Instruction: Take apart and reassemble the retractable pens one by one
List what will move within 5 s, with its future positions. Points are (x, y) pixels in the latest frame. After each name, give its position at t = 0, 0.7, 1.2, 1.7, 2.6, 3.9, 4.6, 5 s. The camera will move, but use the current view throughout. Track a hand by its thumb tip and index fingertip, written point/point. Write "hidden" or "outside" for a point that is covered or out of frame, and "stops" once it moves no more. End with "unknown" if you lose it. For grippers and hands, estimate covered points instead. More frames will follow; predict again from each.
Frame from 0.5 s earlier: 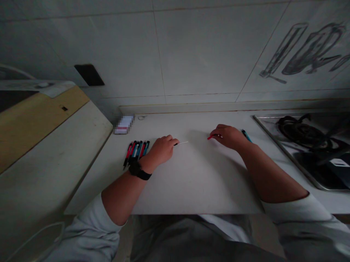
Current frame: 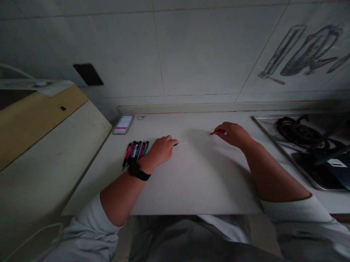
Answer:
red pen barrel: (217, 132) (215, 137) (210, 138) stops
white ink refill: (181, 143) (181, 144) (182, 144) (182, 144) (189, 144) (203, 125) (198, 138) (198, 138)
left hand: (170, 146)/(178, 145) (170, 146)/(178, 146) (170, 146)/(178, 146) (170, 146)/(177, 145) (181, 148)/(182, 146) stops
right hand: (216, 133)/(214, 133) (219, 136)/(213, 135) (213, 139)/(208, 135) (213, 139)/(209, 135) (196, 144)/(194, 146) (205, 118)/(203, 123) (195, 129)/(197, 131) (195, 129)/(197, 130)

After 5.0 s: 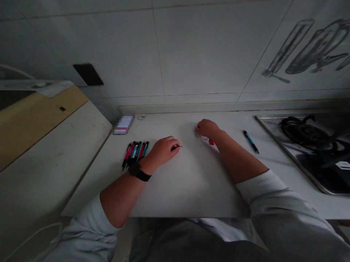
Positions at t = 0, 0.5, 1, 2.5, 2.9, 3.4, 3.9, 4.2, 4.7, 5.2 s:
black pen grip section: (174, 147) (172, 142) (172, 140) (183, 143) (185, 144) (184, 144) (184, 144) (184, 145) (197, 129) (183, 136)
small pen spring: (181, 146) (177, 138) (181, 135) (189, 138) stops
silver pen tip cone: hidden hidden hidden (175, 143) (179, 142) hidden hidden hidden (167, 135) (167, 139)
left hand: (179, 148)/(179, 148) (175, 142)/(175, 143) (176, 141)/(176, 138) (182, 145)/(182, 143) (179, 142)/(178, 146) (179, 141)/(176, 147) (179, 141)/(177, 147) (180, 141)/(176, 148) (167, 137)/(168, 138) (164, 139)/(168, 140)
right hand: (196, 129)/(198, 131) (179, 140)/(179, 140) (185, 135)/(184, 135) (189, 145)/(190, 149) (188, 144)/(191, 152) (186, 145)/(186, 150) (184, 146)/(184, 146) (185, 146)/(184, 147) (200, 128)/(196, 127) (185, 133)/(182, 134)

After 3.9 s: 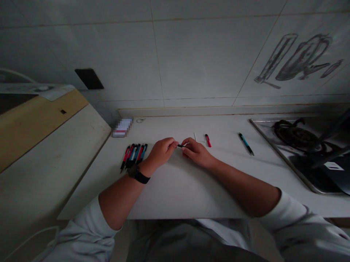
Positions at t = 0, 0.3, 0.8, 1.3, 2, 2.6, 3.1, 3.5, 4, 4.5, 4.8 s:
black pen grip section: (182, 146) (182, 147) (195, 132) (181, 139) (178, 142) stops
left hand: (177, 143)/(175, 149) (178, 143)/(174, 150) (165, 140)/(167, 140) (162, 142)/(166, 142) (166, 141)/(170, 140) (176, 145)/(172, 149) (181, 158)/(170, 162) (181, 162)/(171, 164) (181, 162)/(172, 164) (181, 162)/(172, 163) (179, 150)/(172, 154)
right hand: (182, 148)/(182, 148) (183, 148)/(182, 149) (197, 131)/(194, 130) (183, 135)/(180, 136) (179, 137)/(176, 138) (201, 119)/(197, 120) (191, 156)/(195, 161) (190, 160)/(196, 164) stops

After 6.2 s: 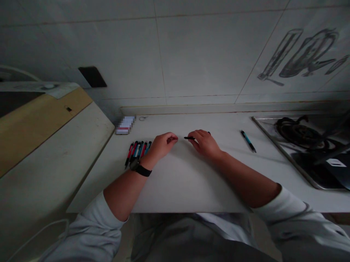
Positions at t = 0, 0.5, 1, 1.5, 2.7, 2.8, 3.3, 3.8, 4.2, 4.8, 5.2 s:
black pen grip section: (189, 138) (188, 142) (188, 142) (187, 142) (188, 141) (188, 141) (188, 142) (182, 138) (182, 138) (182, 139) (184, 141)
left hand: (176, 141)/(177, 140) (182, 144)/(182, 142) (182, 143)/(182, 142) (183, 143)/(182, 142) (182, 143)/(181, 141) stops

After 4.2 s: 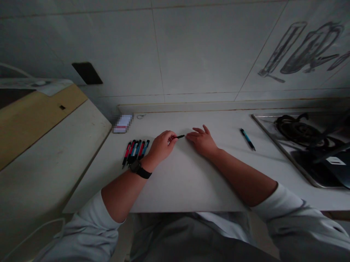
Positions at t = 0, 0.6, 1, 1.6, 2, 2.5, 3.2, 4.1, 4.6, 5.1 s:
black pen grip section: (180, 136) (180, 137) (182, 139) (182, 143) (179, 139) stops
white ink refill: (195, 132) (195, 132) (195, 132) (195, 132) (195, 132) (192, 139) (189, 148) (191, 150) (197, 148) (197, 129)
left hand: (176, 140)/(176, 139) (176, 140)/(176, 139) (178, 141)/(178, 141) (181, 146)/(184, 144) (179, 143)/(180, 140) stops
right hand: (193, 140)/(185, 139) (191, 139)/(188, 141) (189, 138)/(187, 139) (188, 140)/(187, 140) (196, 139)/(196, 138) (195, 144)/(194, 146) (198, 147)/(195, 145) (197, 148)/(194, 147) (203, 149)/(200, 147) (196, 131)/(195, 131)

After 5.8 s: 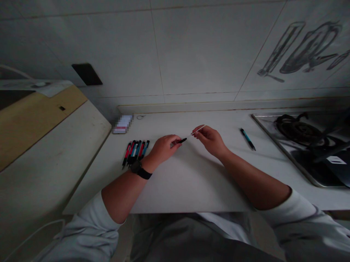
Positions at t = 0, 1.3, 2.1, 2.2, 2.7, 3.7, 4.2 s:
red pen barrel: hidden hidden hidden hidden hidden (212, 131) (194, 137)
black pen grip section: (182, 140) (182, 140) (184, 141) (184, 141) (183, 141) (185, 154) (184, 154)
white ink refill: (197, 131) (197, 132) (195, 134) (195, 134) (192, 136) (193, 155) (193, 155)
left hand: (181, 145)/(181, 143) (181, 144)/(182, 142) (182, 145)/(183, 143) (182, 145)/(182, 142) (181, 144)/(182, 142) (182, 155)/(184, 154) (183, 150)/(184, 143)
right hand: (195, 132)/(194, 133) (194, 134)/(193, 134) (195, 132)/(191, 136) (195, 132)/(192, 137) (193, 134)/(190, 137) (214, 135)/(214, 133) (197, 139)/(194, 139)

